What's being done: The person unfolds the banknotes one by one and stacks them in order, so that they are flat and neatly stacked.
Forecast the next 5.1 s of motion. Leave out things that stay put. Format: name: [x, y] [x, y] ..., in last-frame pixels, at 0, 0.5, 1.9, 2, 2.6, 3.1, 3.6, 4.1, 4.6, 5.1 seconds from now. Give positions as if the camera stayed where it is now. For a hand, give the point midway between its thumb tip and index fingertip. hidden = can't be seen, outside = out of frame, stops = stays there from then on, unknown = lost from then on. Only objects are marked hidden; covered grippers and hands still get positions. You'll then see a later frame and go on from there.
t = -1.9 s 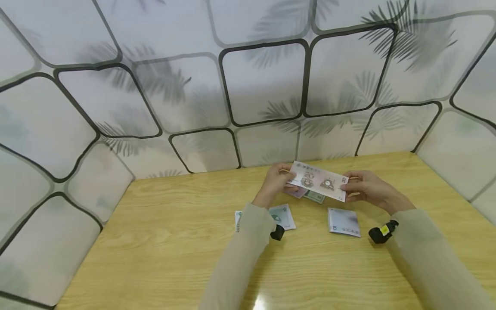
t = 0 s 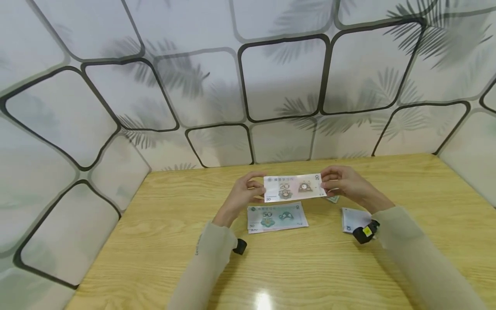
pale pink-brown 20 banknote: [295, 188] [284, 192] [275, 212] [274, 213] [274, 213] [275, 209] [281, 210] stops
left hand: [266, 182] [257, 188] [248, 205] [247, 205] [249, 208] [250, 203] [262, 194] [286, 193] [310, 196] [328, 201]
right hand: [319, 181] [307, 185] [296, 204] [296, 204] [301, 207] [306, 201] [334, 188] [349, 192] [363, 198] [371, 201]

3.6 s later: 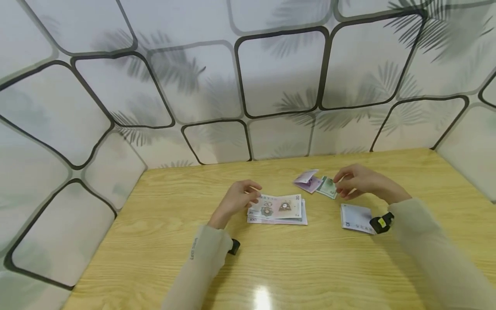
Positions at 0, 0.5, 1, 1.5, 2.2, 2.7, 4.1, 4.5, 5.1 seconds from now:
blue 10 banknote: [357, 218] [357, 218] [357, 218] [357, 218] [357, 218] [357, 218] [384, 210] [378, 203] [356, 191]
left hand: [260, 191] [285, 190] [309, 193] [327, 198] [337, 206] [340, 205] [345, 199] [348, 191] [314, 180]
right hand: [333, 185] [348, 189] [362, 195] [370, 197] [374, 208] [372, 207] [357, 192] [348, 187] [351, 186]

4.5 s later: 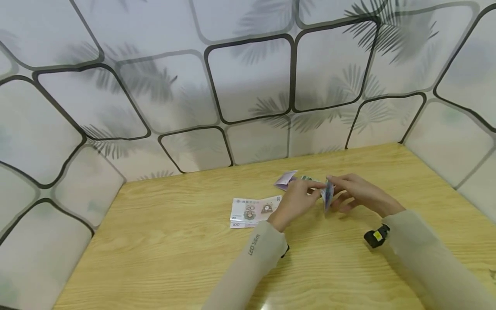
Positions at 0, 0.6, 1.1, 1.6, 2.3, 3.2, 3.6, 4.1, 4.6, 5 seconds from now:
blue 10 banknote: [328, 195] [314, 186] [306, 186] [290, 186] [272, 187] [253, 198] [250, 205] [249, 209] [244, 209] [244, 209]
left hand: [323, 188] [292, 180] [279, 181] [263, 181] [248, 185] [234, 193] [233, 200] [235, 201] [242, 206] [244, 213]
right hand: [324, 185] [327, 183] [322, 183] [316, 182] [298, 185] [282, 196] [280, 199] [279, 202] [275, 199] [270, 210]

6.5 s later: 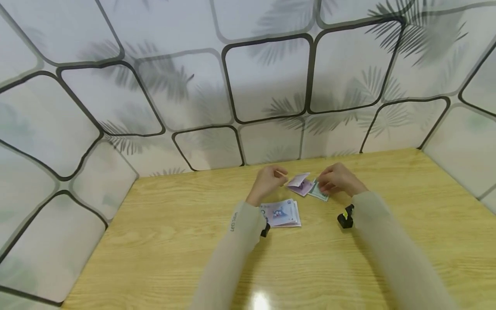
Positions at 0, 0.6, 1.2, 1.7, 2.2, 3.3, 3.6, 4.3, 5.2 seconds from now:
purple 5 banknote: [301, 184] [303, 184] [300, 186] [296, 178] [291, 172] [275, 179] [274, 182] [268, 193] [265, 207]
left hand: [287, 177] [301, 178] [296, 172] [279, 165] [269, 168] [254, 179] [251, 182] [245, 188] [246, 201]
right hand: [317, 181] [315, 182] [312, 185] [310, 181] [311, 173] [301, 176] [299, 179] [292, 186] [287, 198]

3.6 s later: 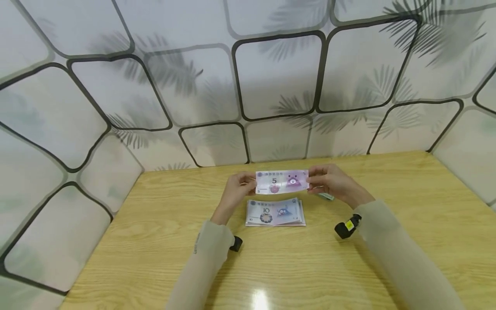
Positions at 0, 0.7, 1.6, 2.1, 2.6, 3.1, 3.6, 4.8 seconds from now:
purple 5 banknote: [282, 182] [276, 192] [273, 207] [272, 210] [279, 212] stops
left hand: [257, 180] [250, 187] [251, 199] [250, 202] [250, 198] [266, 188] [283, 182] [308, 179]
right hand: [306, 178] [298, 186] [293, 198] [293, 201] [301, 196] [322, 185] [332, 183] [342, 183]

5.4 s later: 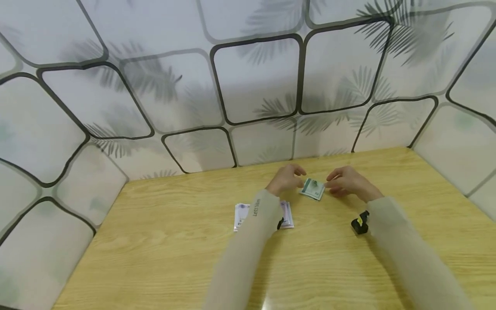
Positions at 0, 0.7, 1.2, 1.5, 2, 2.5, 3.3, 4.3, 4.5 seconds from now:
small green banknote: [313, 189] [316, 190] [318, 189] [317, 187] [318, 180] [306, 179] [291, 180] [272, 188] [268, 192]
left hand: [304, 179] [308, 183] [314, 189] [313, 179] [299, 164] [285, 166] [267, 173] [249, 184] [246, 187]
right hand: [325, 183] [323, 180] [326, 181] [325, 181] [322, 187] [319, 179] [314, 178] [297, 184] [294, 186]

